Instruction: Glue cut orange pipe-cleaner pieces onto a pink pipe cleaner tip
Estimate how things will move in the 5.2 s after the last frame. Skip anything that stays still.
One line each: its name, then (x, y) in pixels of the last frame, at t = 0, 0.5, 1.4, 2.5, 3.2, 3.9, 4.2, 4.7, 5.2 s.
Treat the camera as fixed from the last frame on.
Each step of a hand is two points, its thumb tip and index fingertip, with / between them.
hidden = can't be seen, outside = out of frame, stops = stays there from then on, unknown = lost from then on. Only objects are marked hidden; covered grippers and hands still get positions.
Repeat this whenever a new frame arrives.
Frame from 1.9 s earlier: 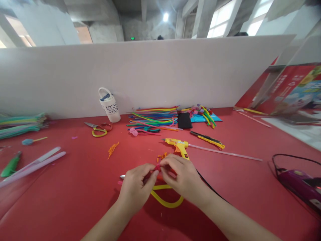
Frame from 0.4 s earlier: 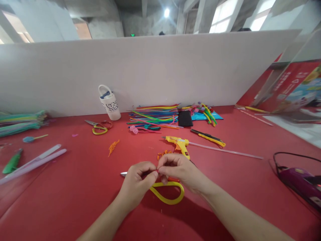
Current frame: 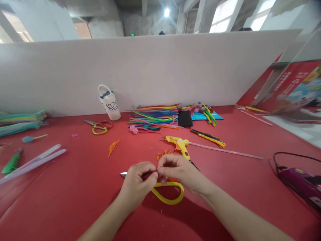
pink pipe cleaner: (156, 171) (157, 172) (157, 168) (158, 167) (155, 163) (155, 163) (156, 162) (155, 162) (158, 165)
left hand: (154, 174)/(156, 183) (153, 175)/(156, 185) (156, 170)/(159, 177) (160, 172)/(160, 175) (155, 165)/(154, 179) (155, 167)/(156, 177) (157, 164)/(159, 172) (156, 163)/(153, 171) (160, 167)/(159, 169)
right hand: (158, 171)/(161, 173) (160, 174)/(161, 172) (158, 166)/(161, 171) (160, 164)/(160, 168) (158, 164)/(156, 166) (158, 164)/(156, 166) (158, 163)/(155, 165) (158, 161)/(155, 162) (182, 144)/(184, 148)

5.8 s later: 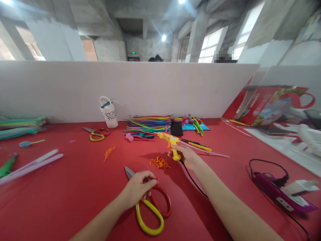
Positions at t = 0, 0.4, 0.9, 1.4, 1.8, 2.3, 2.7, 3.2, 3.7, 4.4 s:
pink pipe cleaner: (156, 181) (144, 163) (162, 182) (155, 176) (159, 181) (158, 178) (158, 175) (143, 160) (142, 160) (145, 165)
yellow hot glue gun with glue stick: (171, 140) (168, 149) (160, 157) (149, 153) (152, 156) (151, 156) (161, 155) (174, 160) (180, 156) (183, 146)
large scissors with yellow and red handles: (141, 201) (141, 187) stops
left hand: (157, 179)/(156, 184) (147, 165)/(146, 168) (163, 181)/(163, 184) (155, 175)/(155, 180) (159, 180)/(158, 187) (159, 177)/(159, 183) (158, 175)/(159, 179) (143, 161)/(144, 164) (142, 162)/(144, 165) (146, 166)/(147, 171)
right hand: (169, 147)/(168, 147) (163, 161)/(162, 163) (158, 164)/(151, 168) (172, 155)/(173, 153) (174, 153)/(177, 166) (171, 155)/(171, 155) (160, 160)/(155, 159) (167, 167)/(166, 176) (172, 163)/(169, 168) (176, 149)/(175, 155)

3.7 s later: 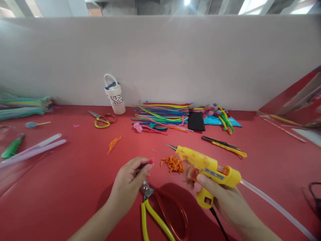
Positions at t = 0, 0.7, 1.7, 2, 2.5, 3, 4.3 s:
pink pipe cleaner: (150, 162) (154, 167) (152, 165) (152, 165) (153, 164) (152, 164) (170, 191)
yellow hot glue gun with glue stick: (211, 169) (215, 152) (201, 176) (200, 177) (199, 177) (199, 178) (179, 143)
left hand: (151, 165)/(153, 168) (156, 170)/(156, 175) (152, 168)/(154, 172) (153, 168)/(154, 173) (152, 168)/(154, 174) (153, 168)/(155, 173) (169, 190)/(169, 201)
right hand: (195, 175)/(189, 180) (201, 154)/(198, 161) (186, 184)/(191, 204) (186, 183)/(198, 206) (185, 183)/(196, 206) (185, 185)/(196, 205) (174, 151)/(171, 152)

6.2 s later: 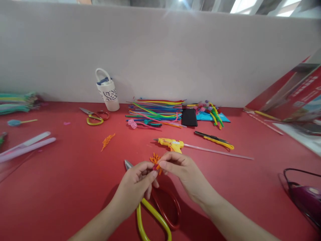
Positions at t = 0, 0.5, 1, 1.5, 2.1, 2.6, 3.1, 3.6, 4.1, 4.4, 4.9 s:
pink pipe cleaner: (154, 169) (155, 168) (152, 169) (153, 174) (153, 174) (150, 166) (142, 162) (144, 161) (141, 156) stops
yellow hot glue gun with glue stick: (174, 144) (174, 144) (174, 144) (174, 144) (174, 144) (174, 144) (177, 145) (189, 135) (196, 156) (195, 166) (192, 171)
small orange pipe-cleaner piece: (158, 165) (156, 166) (157, 169) (158, 172) (157, 172) (151, 164) (144, 157) (147, 157) (144, 153) stops
left hand: (157, 171)/(159, 174) (156, 168)/(159, 174) (152, 170)/(155, 174) (151, 178)/(155, 175) (151, 176)/(153, 178) (147, 167)/(152, 171) (143, 158)/(147, 164) (146, 160)/(151, 164) (145, 157)/(145, 154) (144, 157)/(144, 164) (142, 160)/(143, 170)
right hand: (159, 163)/(161, 166) (158, 164)/(158, 167) (163, 167)/(159, 168) (165, 174)/(161, 176) (163, 172)/(158, 173) (173, 150)/(175, 158) (176, 150)/(178, 152) (180, 152)/(177, 147) (181, 172)/(174, 169) (178, 176)/(171, 178) (178, 176)/(180, 189)

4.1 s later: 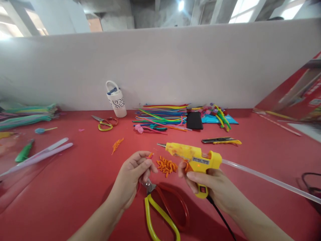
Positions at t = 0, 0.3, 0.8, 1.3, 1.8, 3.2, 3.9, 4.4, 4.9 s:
pink pipe cleaner: (148, 158) (149, 158) (150, 159) (149, 159) (150, 159) (150, 158) (149, 157) (154, 161) (154, 161)
yellow hot glue gun with glue stick: (198, 157) (198, 166) (196, 171) (193, 169) (193, 169) (194, 169) (193, 152) (182, 148) (186, 148)
left hand: (152, 159)/(152, 156) (152, 159)/(152, 166) (150, 162)/(151, 171) (150, 162)/(152, 169) (150, 162)/(153, 168) (150, 161)/(151, 170) (150, 158)/(152, 166) (155, 162)/(155, 170) (156, 162)/(157, 167)
right hand: (186, 174)/(180, 171) (184, 177)/(178, 180) (184, 178)/(188, 191) (181, 176)/(190, 193) (182, 176)/(191, 195) (182, 176)/(193, 197) (187, 165)/(183, 165) (183, 152)/(188, 157) (168, 166)/(169, 170)

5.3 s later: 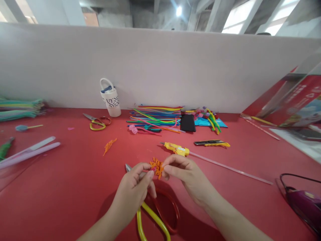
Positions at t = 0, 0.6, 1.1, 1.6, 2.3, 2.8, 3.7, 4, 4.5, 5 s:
pink pipe cleaner: (151, 170) (153, 174) (154, 175) (153, 176) (152, 176) (152, 176) (151, 176) (148, 174) (145, 171) (135, 161)
yellow hot glue gun with glue stick: (179, 149) (179, 149) (179, 149) (179, 149) (179, 149) (179, 149) (179, 149) (179, 149) (177, 149) (189, 147)
small orange pipe-cleaner piece: (152, 167) (155, 172) (156, 172) (156, 173) (155, 173) (155, 173) (155, 173) (151, 171) (148, 168) (138, 156)
small orange pipe-cleaner piece: (162, 167) (159, 172) (159, 173) (158, 174) (158, 173) (157, 174) (157, 174) (152, 173) (149, 169) (139, 156)
left hand: (154, 170)/(154, 172) (155, 175)/(155, 177) (154, 178)/(155, 181) (155, 180)/(156, 180) (154, 178)/(154, 181) (152, 178)/(154, 182) (151, 179)/(154, 182) (149, 176)/(151, 180) (146, 173)/(148, 179) (136, 160)/(141, 167)
right hand: (164, 167)/(165, 169) (162, 170)/(164, 172) (162, 171)/(163, 173) (161, 171)/(163, 174) (164, 172)/(163, 176) (163, 172)/(163, 178) (163, 173)/(163, 177) (169, 161)/(169, 167) (177, 156)/(183, 159) (179, 168)/(175, 169)

